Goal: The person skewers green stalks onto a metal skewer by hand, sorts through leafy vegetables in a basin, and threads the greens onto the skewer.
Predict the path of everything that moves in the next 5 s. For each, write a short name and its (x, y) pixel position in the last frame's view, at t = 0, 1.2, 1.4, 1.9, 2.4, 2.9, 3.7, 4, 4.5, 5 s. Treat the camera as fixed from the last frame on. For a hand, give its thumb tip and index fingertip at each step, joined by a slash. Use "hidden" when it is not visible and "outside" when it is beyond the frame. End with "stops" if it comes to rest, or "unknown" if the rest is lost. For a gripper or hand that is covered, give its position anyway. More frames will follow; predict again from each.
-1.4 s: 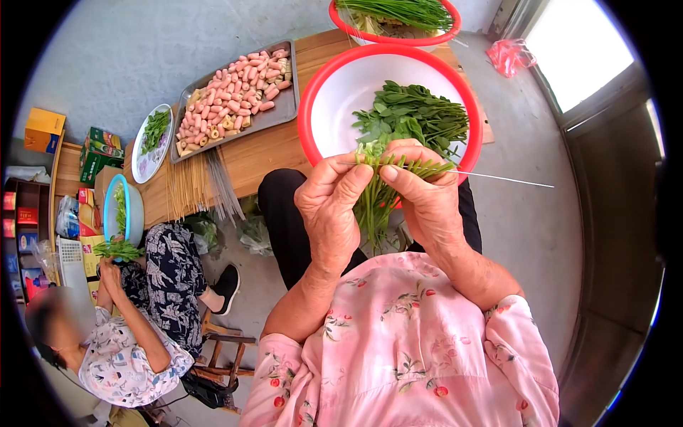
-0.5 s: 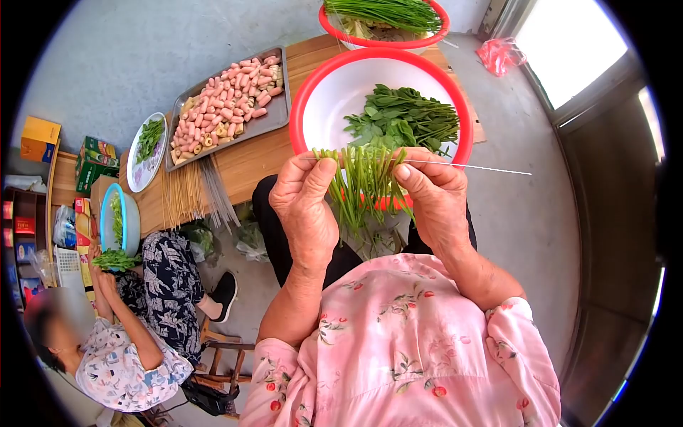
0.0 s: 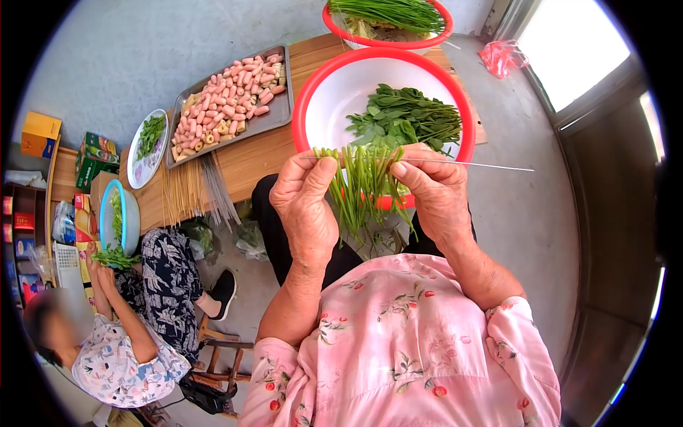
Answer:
skewer of green chive stalks: (365, 179) (362, 140) (379, 121) (485, 11) outside (391, 11) (390, 11) (390, 11) (401, 19) (401, 19)
left hand: (328, 161)/(325, 155) (315, 79)/(317, 73) (348, 92)/(349, 68) (341, 107)/(341, 105) (330, 87)/(331, 87) (328, 84)/(331, 86) (328, 86)/(330, 86) (328, 85)/(330, 84) (326, 85)/(330, 86) (312, 96)/(313, 97)
right hand: (395, 171)/(393, 160) (464, 173)/(453, 171) (477, 146)/(463, 153) (537, 25)/(521, 25) outside (352, 18)/(354, 22) (348, 15)/(351, 21) (346, 16)/(348, 17) (351, 24)/(356, 28) (400, 119)/(399, 115)

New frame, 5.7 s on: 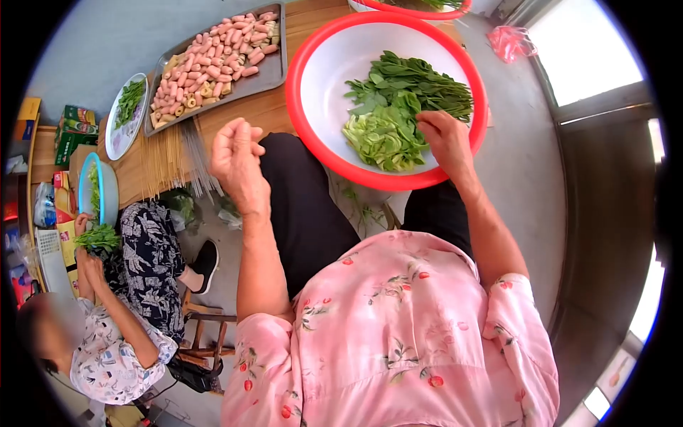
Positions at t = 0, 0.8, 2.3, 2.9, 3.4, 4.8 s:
left hand: (247, 123)/(246, 119) (316, 133)/(310, 130) (316, 130)/(309, 126) (313, 130)/(308, 127) (232, 164)/(232, 161) (229, 190)/(230, 194)
right hand: (423, 122)/(422, 116) (375, 149)/(376, 149) (443, 146)/(434, 147) (479, 80)/(487, 78) (421, 128)/(416, 121) (405, 139)/(401, 134)

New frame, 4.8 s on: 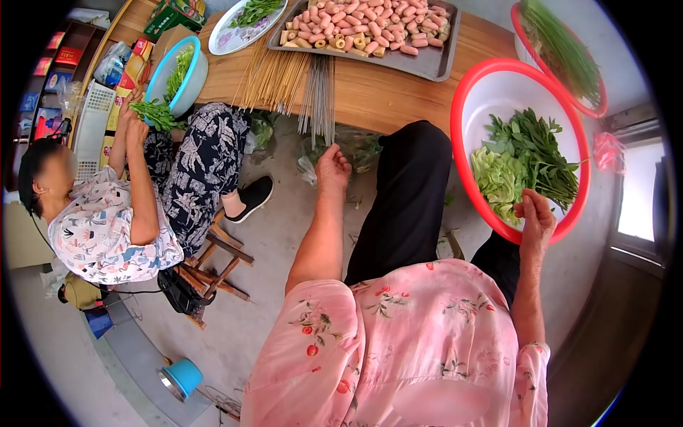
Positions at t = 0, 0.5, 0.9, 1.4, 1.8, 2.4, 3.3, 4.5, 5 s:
thin metal skewer: (333, 101) (336, 105) (348, 117) (420, 108) (529, 201) (608, 277) (602, 212) (599, 194) (603, 191)
large white basin with red rim: (520, 151) (520, 151) (520, 151) (520, 151) (520, 151) (520, 151) (509, 146) (492, 134) (495, 135)
left hand: (335, 144)/(334, 149) (337, 144)/(338, 148) (349, 149)/(350, 153) (367, 213)/(366, 214) (478, 241)/(472, 244) (541, 163)/(532, 167) (481, 83)/(487, 78) (490, 82)/(500, 71) (524, 113)/(528, 106)

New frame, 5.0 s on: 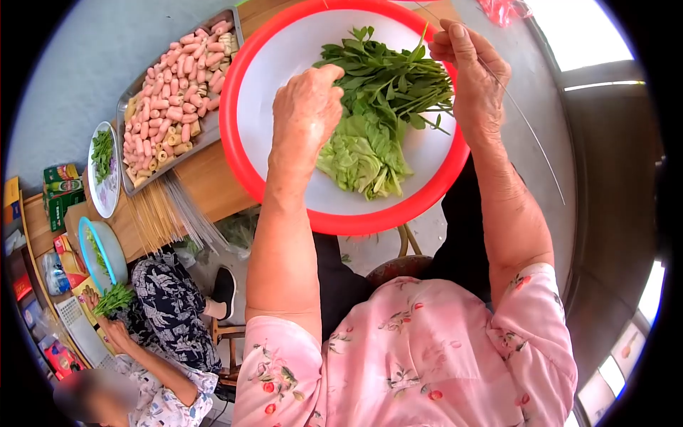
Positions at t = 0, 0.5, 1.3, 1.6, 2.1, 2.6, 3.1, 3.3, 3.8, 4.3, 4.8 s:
thin metal skewer: (510, 96) (518, 104) (535, 74) (534, 74) (543, 71) (545, 77) (544, 75) (565, 81) (513, 40) (556, 59) (554, 58)
bunch of dark leafy green stems: (379, 70) (379, 70) (379, 70) (379, 70) (379, 70) (379, 70) (379, 70) (379, 70) (379, 70) (372, 70) (362, 62)
left hand: (336, 89)/(338, 73) (367, 170)/(395, 164) (368, 134)/(376, 120) (398, 95)/(388, 88) (400, 63)/(397, 62) (421, 21)/(415, 28) (414, 6)/(419, 12) outside outside (419, 78)/(420, 56) (399, 52)/(391, 41)
right hand: (457, 29)/(444, 25) (451, 33)/(440, 27) (481, 10)/(467, 8) (485, 11)/(471, 5) (502, 10)/(487, 6) (500, 9)/(487, 3) (500, 8)/(487, 4) (508, 7)/(491, 9) (475, 10)/(467, 38) (517, 7)/(498, 21) (514, 7)/(495, 21)

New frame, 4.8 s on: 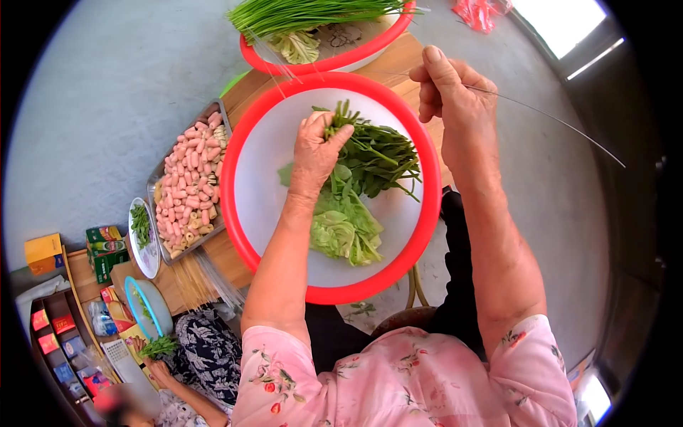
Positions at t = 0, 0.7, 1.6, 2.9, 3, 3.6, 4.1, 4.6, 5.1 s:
thin metal skewer: (502, 96) (444, 118) (300, 59) (383, 67) (379, 67) (361, 110) (360, 115) stops
bunch of dark leafy green stems: (337, 137) (312, 145) (293, 158) (281, 162) (283, 163) (292, 164) (293, 165) (300, 168) (294, 166)
left hand: (353, 134)/(345, 123) (282, 124)/(289, 123) (264, 143)/(266, 130) (243, 140)/(246, 135) (244, 140)/(248, 136) (258, 139)/(262, 136) (261, 140)/(264, 135) (280, 143)/(280, 132) (268, 140)/(266, 129)
right hand: (430, 51)/(417, 80) (355, 128)/(357, 128) (295, 140)/(298, 148) (342, 71)/(335, 92) (338, 70)/(329, 91) (294, 112)/(294, 116) (291, 119)/(288, 119) (299, 117)/(296, 120) (299, 115)/(295, 118)

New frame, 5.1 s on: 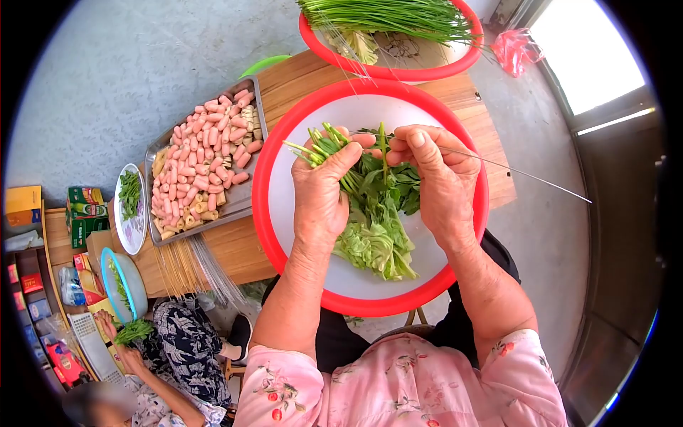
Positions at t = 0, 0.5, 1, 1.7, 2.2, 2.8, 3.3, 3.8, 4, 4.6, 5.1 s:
thin metal skewer: (475, 157) (479, 164) (477, 177) (479, 165) (480, 172) (471, 160) (462, 155) (472, 125) (494, 117) (492, 160) (488, 176)
bunch of dark leafy green stems: (355, 175) (357, 178) (361, 181) (358, 178) (356, 179) (364, 183) (365, 187) (340, 181) (341, 179) (348, 182) (353, 184)
left hand: (354, 144)/(350, 130) (357, 146)/(351, 139) (365, 150)/(357, 142) (360, 143)/(354, 134) (360, 144)/(349, 139) (372, 153)/(365, 141) (375, 158)/(370, 146) (336, 138)/(336, 129) (335, 145)/(329, 124) (356, 143)/(343, 134) (361, 146)/(351, 142)
right hand: (414, 134)/(401, 133) (407, 140)/(397, 138) (397, 149)/(389, 146) (409, 140)/(400, 138) (403, 146)/(397, 143) (411, 136)/(402, 135) (421, 129)/(406, 130) (471, 105)/(443, 109) (496, 98)/(469, 97) (420, 136)/(407, 136) (401, 149)/(394, 143)

